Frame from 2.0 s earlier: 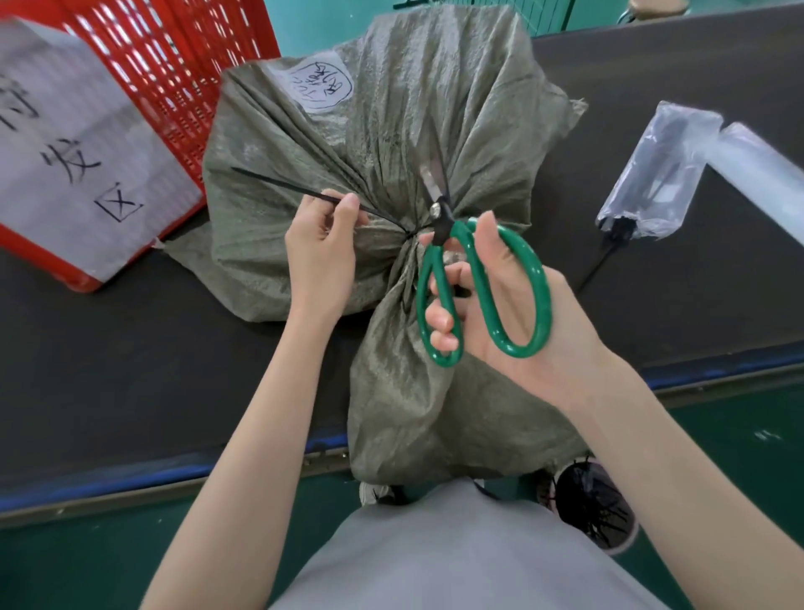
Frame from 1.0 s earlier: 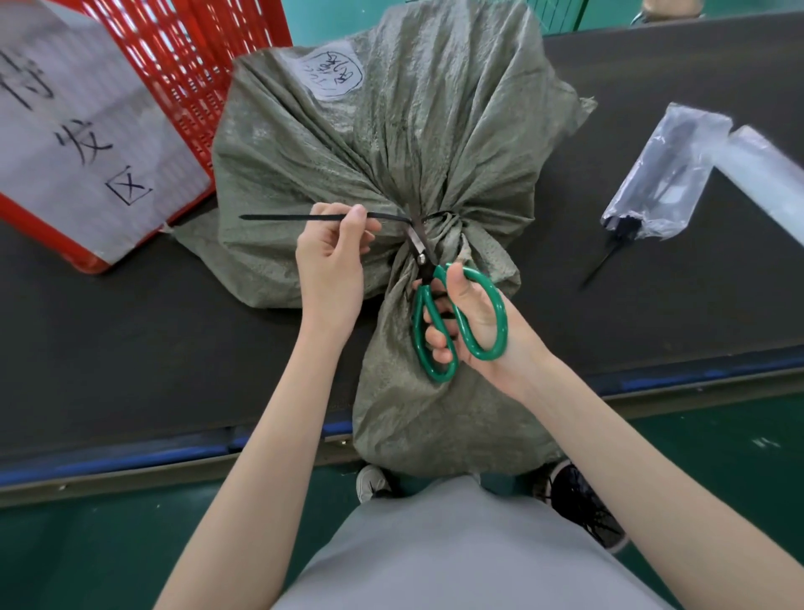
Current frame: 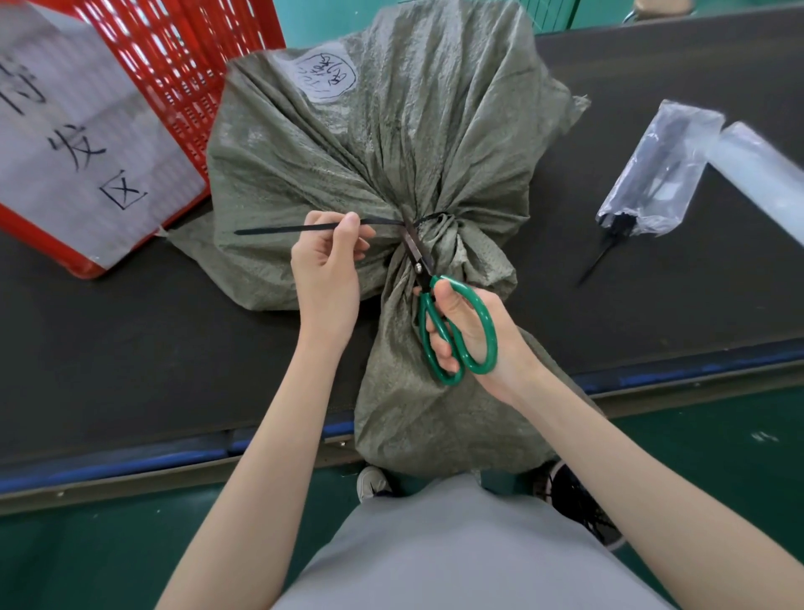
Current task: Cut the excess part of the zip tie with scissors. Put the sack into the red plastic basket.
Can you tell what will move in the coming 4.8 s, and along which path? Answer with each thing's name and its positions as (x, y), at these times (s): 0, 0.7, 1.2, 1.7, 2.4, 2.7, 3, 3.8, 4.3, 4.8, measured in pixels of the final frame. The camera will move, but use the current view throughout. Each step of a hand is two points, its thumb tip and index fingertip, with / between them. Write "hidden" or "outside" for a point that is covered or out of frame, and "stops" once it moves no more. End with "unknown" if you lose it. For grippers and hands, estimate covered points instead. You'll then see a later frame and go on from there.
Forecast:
green-handled scissors: (436, 292) (435, 295) (522, 251) (577, 273) (568, 289) stops
black zip tie tail: (322, 226) (315, 234) (336, 229) (422, 251) (494, 259) (547, 274) (728, 325) (695, 532) hidden hidden
left hand: (349, 216)/(373, 235) (339, 227)/(359, 241) (357, 223)/(375, 244) (446, 249)/(463, 271) (524, 259)/(532, 291) (576, 282)/(584, 305) (610, 354)/(624, 339) (601, 398)/(610, 393) (613, 385)/(624, 378) (595, 335)/(611, 321)
right hand: (431, 281)/(433, 314) (430, 280)/(416, 310) (514, 247)/(492, 250) (577, 299)/(592, 268) (580, 278)/(576, 281) (632, 299)/(632, 318) (756, 398)/(753, 405) (734, 564)/(729, 563) (701, 571)/(690, 560) (732, 393)/(732, 384)

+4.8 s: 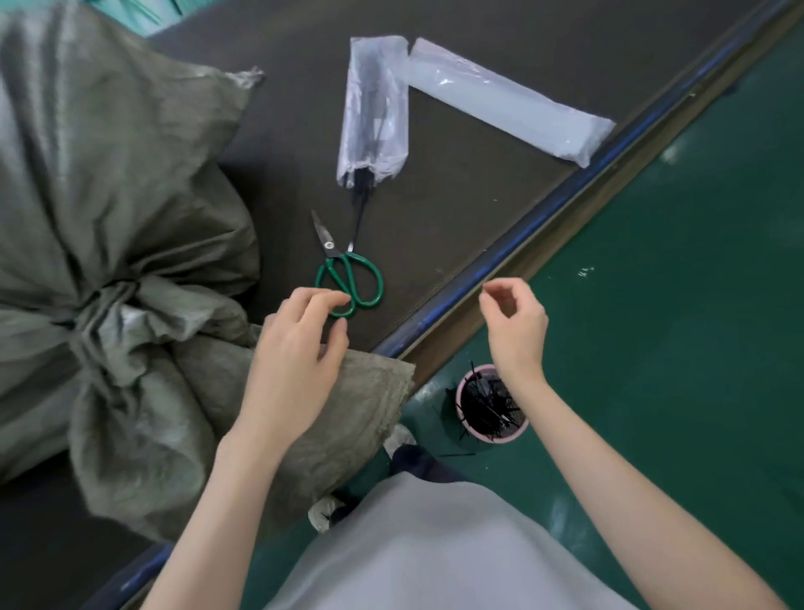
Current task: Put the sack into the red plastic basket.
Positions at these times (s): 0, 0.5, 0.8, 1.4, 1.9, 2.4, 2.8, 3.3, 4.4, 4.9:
grey-green woven sack: (119, 283) (119, 283) (119, 283) (131, 268) (101, 255) outside outside hidden outside outside
left hand: (337, 322)/(345, 301) (109, 372)/(86, 336) outside outside outside outside unknown
right hand: (485, 296)/(483, 289) (242, 267)/(248, 234) (115, 233)/(170, 154) (96, 202)/(154, 181) (108, 196)/(136, 161) outside/(27, 31) outside unknown

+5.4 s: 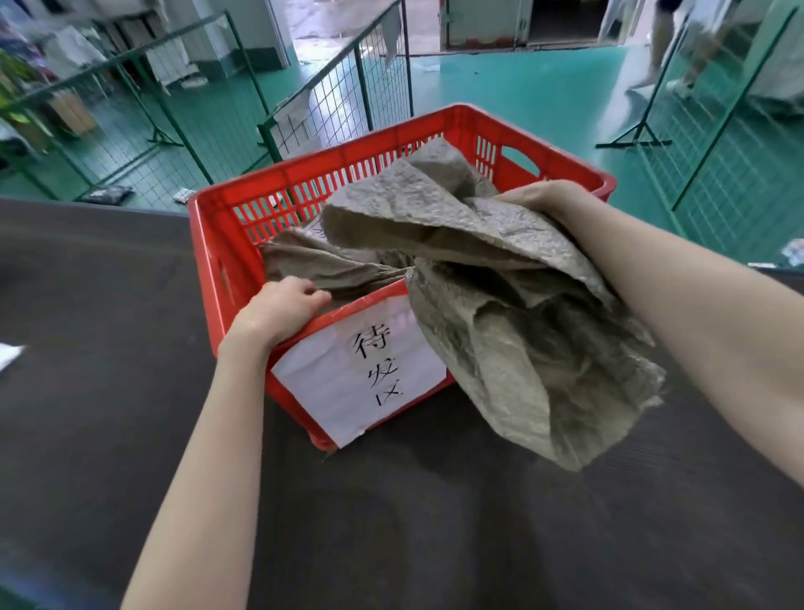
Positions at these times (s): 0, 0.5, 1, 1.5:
grey-green woven sack: (452, 258) (439, 265) (448, 260) (411, 232)
left hand: (330, 292)/(327, 295) (467, 373)/(498, 280) (450, 273)/(481, 232) (373, 251)/(372, 243)
right hand: (485, 211)/(496, 208) (520, 253)/(544, 231) (518, 277)/(524, 244) (426, 262)/(427, 268)

